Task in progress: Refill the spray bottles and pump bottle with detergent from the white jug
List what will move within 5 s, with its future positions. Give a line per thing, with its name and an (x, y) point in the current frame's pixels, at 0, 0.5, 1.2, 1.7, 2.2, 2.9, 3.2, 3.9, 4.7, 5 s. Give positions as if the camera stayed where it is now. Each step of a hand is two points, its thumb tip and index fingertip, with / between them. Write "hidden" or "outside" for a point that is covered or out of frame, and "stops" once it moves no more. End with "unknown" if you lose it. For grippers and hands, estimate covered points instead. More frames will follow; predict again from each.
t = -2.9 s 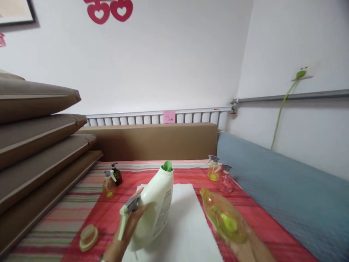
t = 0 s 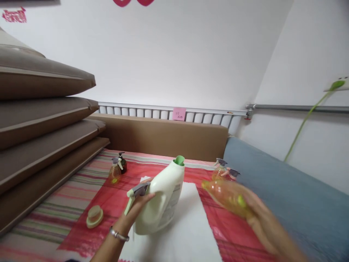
yellow-green spray bottle body: (226, 196) (208, 219) (179, 255) (168, 247) outside outside outside (165, 253) (168, 255) (168, 254)
grey and green trigger spray head: (137, 193) (133, 194) (104, 204) (129, 218) (133, 214) (130, 211) (128, 211) (130, 208) (129, 201) (130, 201)
white detergent jug: (162, 198) (156, 189) (159, 185) stops
left hand: (154, 192)/(153, 179) (147, 189)/(144, 181) (122, 184)/(128, 175) (143, 205)/(153, 199) (144, 201)/(159, 214) (148, 197)/(156, 218) (147, 196)/(156, 216) (147, 195)/(150, 207) (139, 192)/(149, 199) (140, 192)/(149, 199)

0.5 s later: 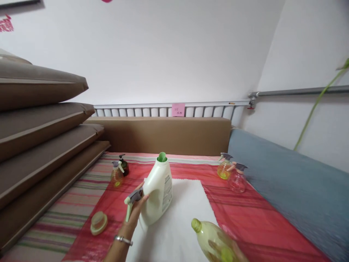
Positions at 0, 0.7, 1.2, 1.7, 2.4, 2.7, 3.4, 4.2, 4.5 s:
yellow-green spray bottle body: (215, 222) (186, 261) (173, 256) outside outside outside outside outside outside
grey and green trigger spray head: (134, 199) (99, 216) (127, 230) (130, 226) (125, 224) (125, 223) (127, 218) (126, 211) (127, 211)
left hand: (148, 193)/(145, 183) (118, 192)/(125, 181) (141, 214)/(153, 205) (142, 209)/(159, 223) (146, 206)/(156, 229) (145, 204)/(156, 225) (145, 202)/(150, 215) (136, 200)/(148, 206) (138, 200)/(149, 206)

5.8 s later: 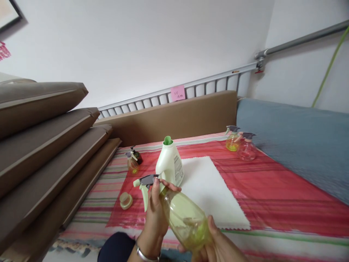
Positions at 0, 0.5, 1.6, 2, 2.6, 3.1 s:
grey and green trigger spray head: (147, 183) (143, 187) (144, 189) (150, 187) (156, 186) (157, 178)
left hand: (157, 178)/(166, 185) (152, 179)/(163, 185) (156, 182)/(165, 190) (162, 182)/(171, 195) stops
right hand: (205, 212)/(182, 223) (206, 219)/(189, 203) (201, 221)/(194, 199) (198, 212)/(177, 217) (200, 221)/(178, 214) (198, 211)/(172, 222)

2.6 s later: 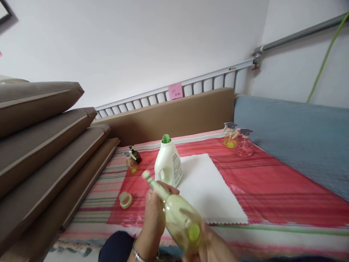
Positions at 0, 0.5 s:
grey and green trigger spray head: (154, 185) (155, 177)
right hand: (199, 218)/(177, 212) (197, 208)/(172, 219)

